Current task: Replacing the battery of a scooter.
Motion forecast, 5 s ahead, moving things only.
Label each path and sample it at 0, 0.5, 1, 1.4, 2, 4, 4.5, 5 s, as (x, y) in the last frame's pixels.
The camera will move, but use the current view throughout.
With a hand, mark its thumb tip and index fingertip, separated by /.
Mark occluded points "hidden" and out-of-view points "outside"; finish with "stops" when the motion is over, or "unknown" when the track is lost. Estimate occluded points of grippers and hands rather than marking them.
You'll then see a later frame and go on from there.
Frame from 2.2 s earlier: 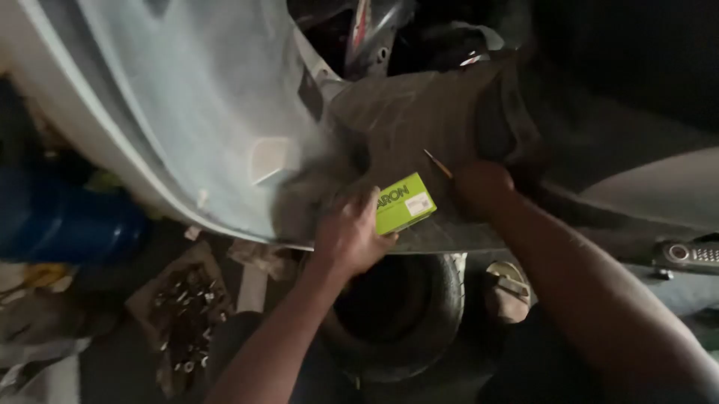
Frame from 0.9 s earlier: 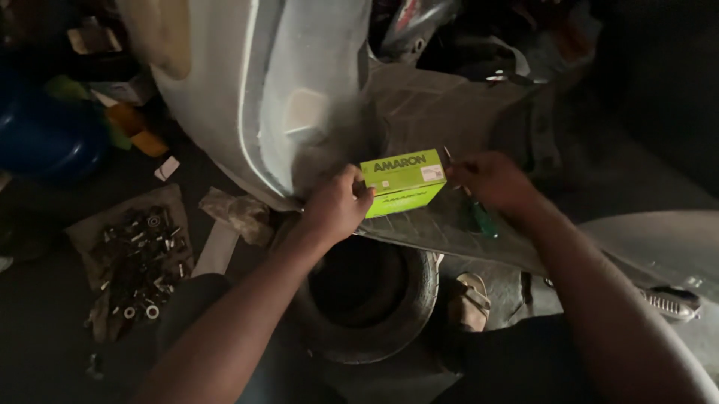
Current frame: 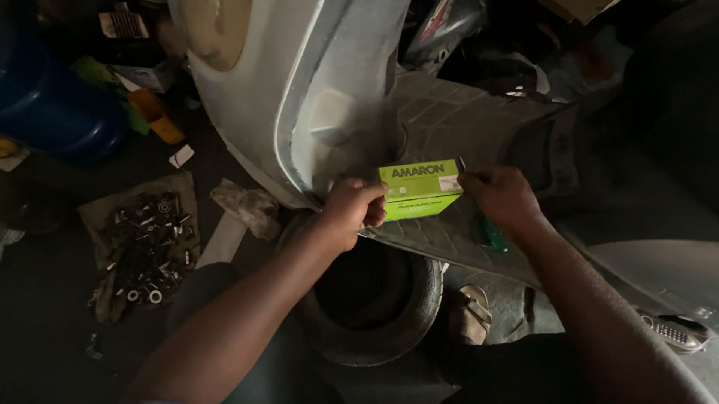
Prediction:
green scooter battery: hidden (418, 180) (416, 184) (416, 185) (422, 214) hidden hidden hidden
left hand: (385, 185)/(378, 198) (404, 186)/(392, 151) (387, 180)/(385, 155) (378, 186)/(383, 174) (401, 233)/(400, 187) unknown
right hand: (463, 179)/(466, 176) (438, 180)/(454, 158) (465, 181)/(466, 180) (460, 187)/(467, 173) (441, 196)/(455, 191) (404, 225)/(408, 192) (436, 221)/(446, 161) (407, 211)/(395, 200)

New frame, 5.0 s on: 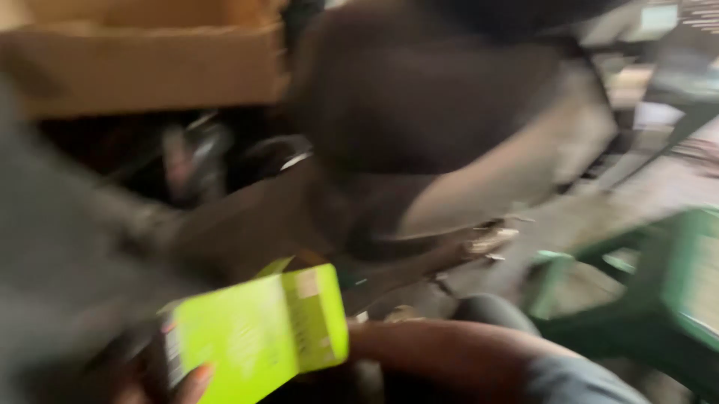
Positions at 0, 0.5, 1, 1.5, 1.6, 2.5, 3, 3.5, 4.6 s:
lime green Amaron battery box: (249, 334) (250, 332) (258, 287) (307, 265) (316, 262) (284, 239) stops
green scooter battery: hidden (351, 237) (364, 244) (312, 329) (309, 331) (291, 305) (274, 288) stops
small metal terminal bolt: hidden hidden hidden hidden hidden (367, 252) (327, 315) hidden hidden
left hand: (211, 378)/(202, 334) (209, 366)/(200, 332) (265, 307)/(225, 310) (288, 288)/(289, 289) (287, 289)/(286, 283) (296, 329)/(267, 307) (314, 337)/(294, 316) (255, 331)/(250, 318) (223, 326)/(236, 323)
right hand: (303, 320)/(290, 315) (359, 266)/(356, 269) (371, 257)/(400, 223) (328, 347)/(329, 296) (327, 347)/(321, 299) (360, 237)/(350, 231) (312, 296)/(296, 287) (275, 325)/(257, 313) (245, 332)/(250, 321)

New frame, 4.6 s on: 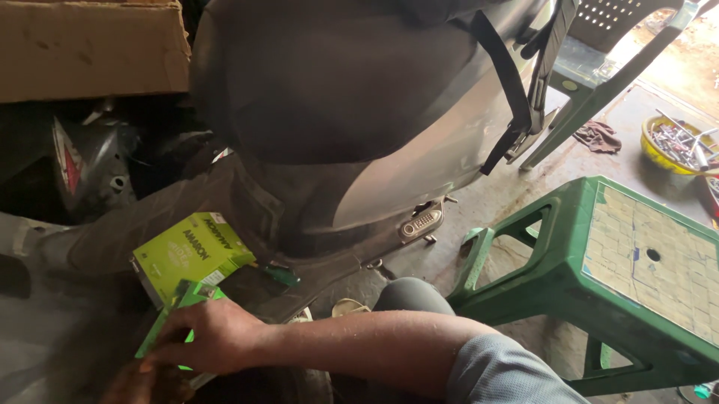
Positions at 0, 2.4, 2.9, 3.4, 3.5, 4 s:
right hand: (155, 368)/(163, 355) (170, 347)/(158, 339) (163, 369)/(157, 353) (177, 372)/(176, 354) (176, 370)/(178, 352) (180, 373)/(188, 355)

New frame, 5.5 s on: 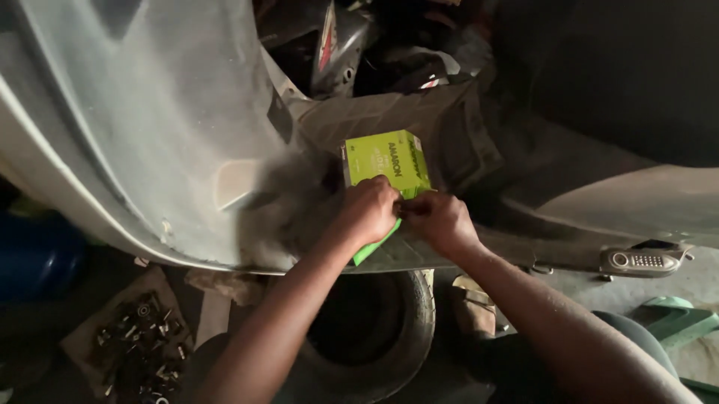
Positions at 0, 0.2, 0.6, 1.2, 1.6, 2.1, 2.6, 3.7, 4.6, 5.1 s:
left hand: (392, 209)/(391, 206) (390, 208)/(389, 205) (366, 187)/(366, 183) (366, 196)/(364, 189) (362, 191)/(363, 177) (356, 191)/(366, 175) (379, 193)/(390, 184) (390, 209)/(385, 208) (382, 214)/(384, 202) (385, 216)/(386, 208)
right hand: (403, 215)/(409, 204) (402, 214)/(408, 205) (375, 195)/(382, 192) (375, 201)/(379, 197) (376, 200)/(380, 198) (374, 197)/(378, 195) (394, 211)/(401, 203) (401, 218)/(405, 206) stops

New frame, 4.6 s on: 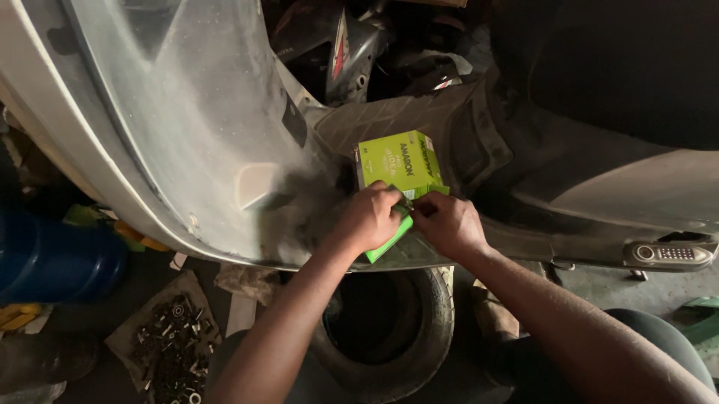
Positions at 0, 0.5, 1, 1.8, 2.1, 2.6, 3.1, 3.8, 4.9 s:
green scooter battery: (390, 232) (390, 232) (389, 232) (387, 231) (382, 231) (374, 208) (376, 207) stops
screwdriver with green handle and orange shaft: hidden hidden hidden hidden hidden (451, 204) (489, 222) (472, 244) (476, 240)
small metal terminal bolt: (409, 206) (411, 205) (409, 204) (407, 200) hidden hidden hidden (414, 190) (413, 188)
left hand: (394, 212)/(396, 200) (397, 214)/(398, 206) (397, 208)/(400, 202) (397, 203)/(398, 201) (399, 209)/(401, 198) (406, 199)/(398, 191) (406, 199)/(399, 188) (410, 193)/(404, 184) (407, 194)/(403, 182)
right hand: (412, 215)/(418, 205) (413, 215)/(419, 203) (412, 214)/(419, 205) (411, 212)/(414, 201) (419, 192)/(427, 197) (456, 215)/(459, 202) (502, 227)/(503, 229) (482, 262)/(480, 244) (482, 254)/(492, 256)

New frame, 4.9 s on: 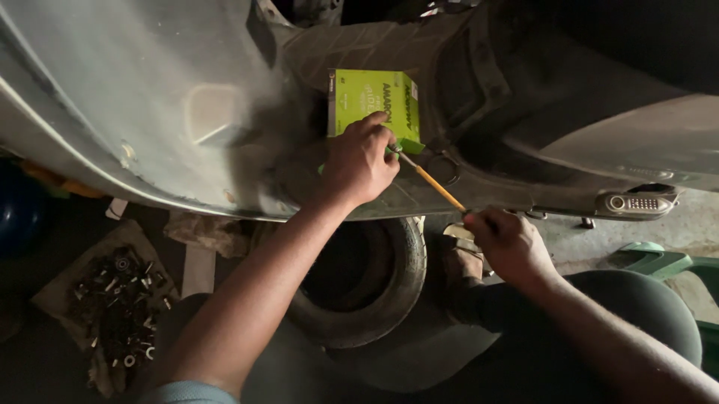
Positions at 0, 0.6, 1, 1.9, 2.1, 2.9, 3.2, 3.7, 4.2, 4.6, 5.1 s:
green scooter battery: (359, 164) (357, 164) (345, 178) (340, 172) (348, 177) (357, 169) (357, 171) (359, 171) (362, 169) (362, 169) (355, 175)
screwdriver with green handle and orange shaft: (461, 209) (455, 212) (426, 199) (423, 199) (422, 206) (454, 215) (455, 215) (457, 214) (462, 212) (465, 212) (456, 180)
small metal terminal bolt: (397, 150) (392, 152) (383, 148) (362, 139) (368, 143) (392, 156) (392, 156) (397, 158) (401, 156) (394, 155) (385, 153)
left hand: (391, 156)/(387, 143) (388, 156)/(380, 145) (359, 148)/(349, 137) (354, 145)/(344, 140) (370, 151)/(366, 131) (386, 162)/(382, 152) (387, 163)/(382, 154) (389, 164)/(385, 154) (394, 161)/(392, 144) (395, 162)/(389, 148) (432, 241)/(429, 224)
right hand: (466, 223)/(474, 225) (465, 218)/(463, 230) (434, 213)/(436, 214) (428, 205)/(430, 219) (428, 228)/(437, 229) (456, 225)/(465, 234) (468, 216)/(461, 231) (465, 223)/(465, 236) (469, 226)/(476, 222) (464, 228)/(475, 233) (458, 198)/(440, 201)

